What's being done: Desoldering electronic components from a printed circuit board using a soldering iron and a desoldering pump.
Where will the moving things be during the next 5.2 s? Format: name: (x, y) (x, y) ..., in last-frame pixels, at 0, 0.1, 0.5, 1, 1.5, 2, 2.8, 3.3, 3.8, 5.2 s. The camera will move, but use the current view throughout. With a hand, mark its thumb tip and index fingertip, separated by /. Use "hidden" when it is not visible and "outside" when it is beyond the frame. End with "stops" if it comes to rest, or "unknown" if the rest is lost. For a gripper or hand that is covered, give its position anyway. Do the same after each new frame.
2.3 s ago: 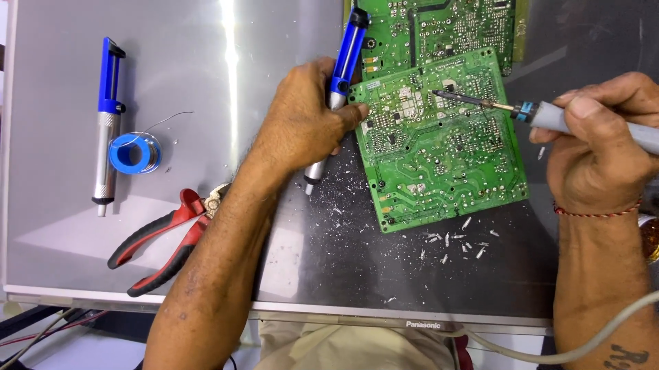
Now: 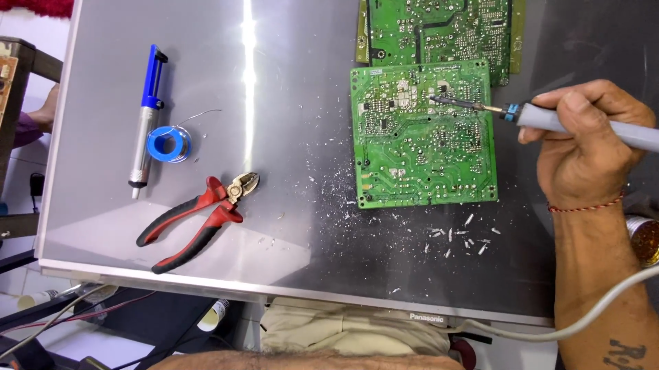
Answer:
grey soldering iron: (540, 118) (538, 115) (537, 111) (544, 117) (557, 125) (546, 138) (536, 138) stops
blue and silver desoldering pump: hidden hidden (348, 89) (288, 39) (287, 45) (342, 39) (352, 53) (356, 55) (355, 53) (347, 22)
right hand: (564, 99)/(545, 102) (564, 95)/(544, 101) (578, 90)/(540, 96) (566, 108)/(556, 102) (582, 112)/(579, 121) (563, 126)/(569, 122) (551, 125)/(559, 125) (552, 128)/(560, 127) (546, 130)/(553, 128) (544, 125)/(554, 126)

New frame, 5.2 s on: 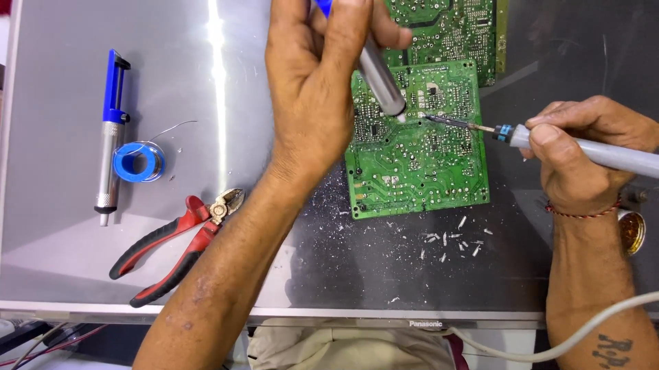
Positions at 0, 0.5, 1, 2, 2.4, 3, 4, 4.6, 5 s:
blue and silver desoldering pump: (348, 29) (321, 49) (327, 19) (377, 42) (391, 51) (404, 58) (337, 28) (359, 41) (358, 37)
left hand: outside outside/(335, 46) outside (394, 23)/(364, 16) (409, 38)/(386, 3) (433, 46)/(410, 17) (337, 5)/outside (365, 15)/(351, 2) (369, 15)/(348, 3)

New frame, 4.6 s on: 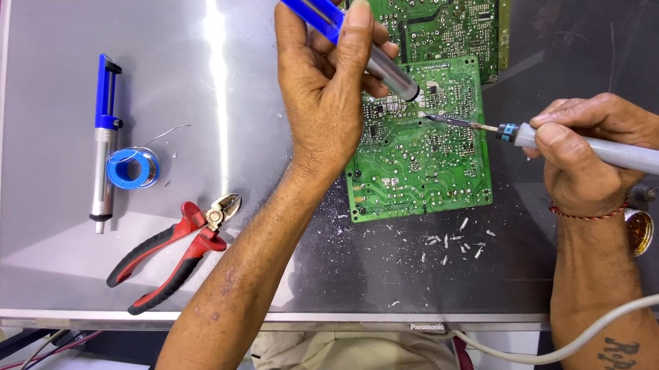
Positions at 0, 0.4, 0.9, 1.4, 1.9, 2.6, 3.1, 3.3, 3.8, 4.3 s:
grey soldering iron: (529, 137) (530, 136) (530, 136) (530, 136) (540, 136) (514, 139) (512, 136) (508, 137) (505, 133) (503, 132)
blue and silver desoldering pump: (352, 43) (351, 40) (361, 49) (360, 49) (351, 39) (314, 50) (336, 58) stops
left hand: (358, 16)/(343, 3) (362, 17)/(340, 3) (376, 23)/(350, 23) (372, 26)/(349, 20) (357, 18)/outside (322, 33)/(299, 8) (342, 51)/(309, 3) (336, 47)/(303, 2) stops
right hand: (543, 126)/(550, 124) (544, 126)/(552, 123) (542, 125)/(551, 124) (544, 125)/(552, 122) (555, 129)/(563, 128) (531, 128)/(539, 125) (527, 125)/(537, 125) (522, 123)/(532, 123) (521, 123)/(529, 119) (517, 122)/(528, 119)

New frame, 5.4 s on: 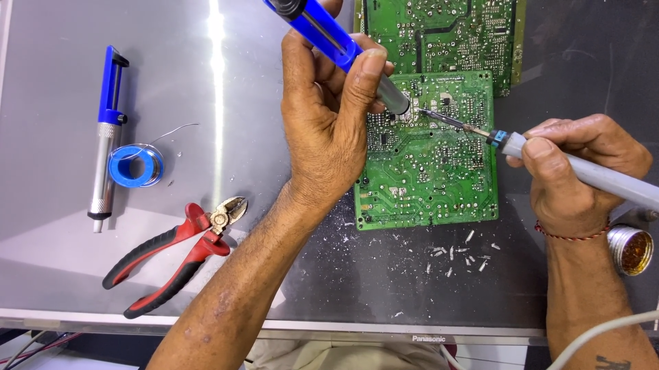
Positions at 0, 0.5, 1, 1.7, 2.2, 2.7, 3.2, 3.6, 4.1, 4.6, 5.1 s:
grey soldering iron: (518, 147) (511, 161) (511, 157) (511, 160) stops
left hand: (371, 61)/(339, 13) (377, 62)/(342, 11) (377, 64)/(341, 14) (379, 64)/(344, 14) stops
right hand: (534, 138)/(545, 136) (513, 153)/(527, 154) (520, 150)/(532, 153) (518, 151)/(529, 155) (516, 151)/(528, 154) (521, 150)/(533, 154) (520, 150)/(531, 154) (510, 153)/(523, 153) (516, 154)/(529, 153) stops

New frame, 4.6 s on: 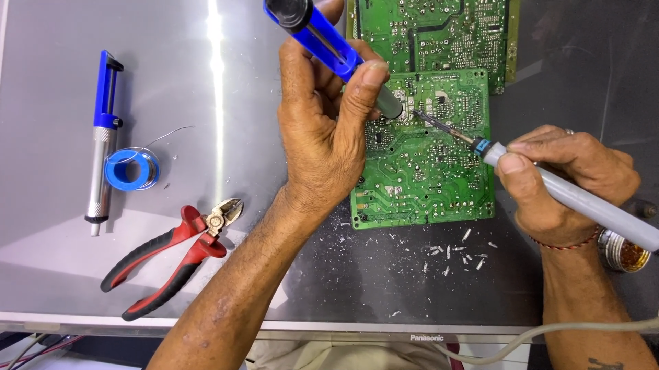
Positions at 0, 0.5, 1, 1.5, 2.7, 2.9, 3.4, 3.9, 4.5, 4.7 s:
grey soldering iron: (504, 159) (506, 160) (507, 161) (505, 159) (502, 158) (501, 158) (502, 156) (502, 157) (520, 178) (540, 176)
blue and silver desoldering pump: (358, 74) (357, 70) (366, 41) (371, 28) (336, 29) (348, 34) (334, 32) (324, 49) (336, 116) (328, 138)
square green circuit board: (421, 149) (421, 149) (421, 149) (421, 149) (421, 149) (421, 149) (421, 149) (421, 149) (414, 179) (416, 194)
left hand: (374, 69)/(337, 16) (371, 65)/(333, 12) (381, 30)/(355, 14) (386, 9)/outside (349, 5)/outside (359, 10)/outside (341, 5)/outside (363, 34)/(336, 28) (365, 132)/(353, 103) (359, 152)/(347, 121)
right hand: (508, 152)/(518, 151) (510, 150)/(523, 152) (508, 150)/(520, 155) (508, 150)/(519, 151) (507, 151)/(520, 151) (504, 152)/(520, 153) (506, 149)/(519, 148) (506, 152)/(518, 152) (530, 174)/(536, 170) (557, 170)/(563, 167)

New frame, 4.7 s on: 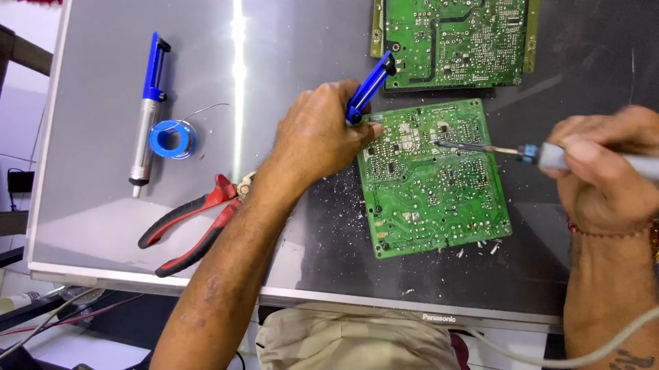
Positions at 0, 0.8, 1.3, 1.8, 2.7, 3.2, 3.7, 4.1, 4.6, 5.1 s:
grey soldering iron: (556, 157) (544, 132) (578, 122) (593, 111) (580, 130) (564, 133) (534, 177) (527, 180) (522, 180) (518, 190)
blue and silver desoldering pump: (352, 119) (366, 113) (335, 204) (382, 178) (356, 118) (345, 121) (362, 47) (366, 79) (372, 85) (373, 85)
square green circuit board: (433, 178) (433, 179) (428, 217) (434, 232) (431, 139) (425, 134) (420, 131) stops
left hand: (382, 132)/(370, 105) (393, 128)/(370, 116) (371, 222)/(325, 219) (419, 202)/(384, 186) (397, 122)/(366, 124) (386, 118)/(350, 125) (369, 24)/(375, 28) (385, 66)/(375, 38) (395, 78)/(384, 52) (394, 79)/(384, 56)
right hand: (573, 150)/(579, 148) (553, 116)/(555, 117) (599, 106)/(594, 119) (616, 97)/(612, 106) (596, 117)/(595, 119) (580, 122)/(571, 119) (547, 167)/(540, 163) (542, 176)/(535, 168) (536, 180)/(531, 171) (531, 192)/(533, 180)

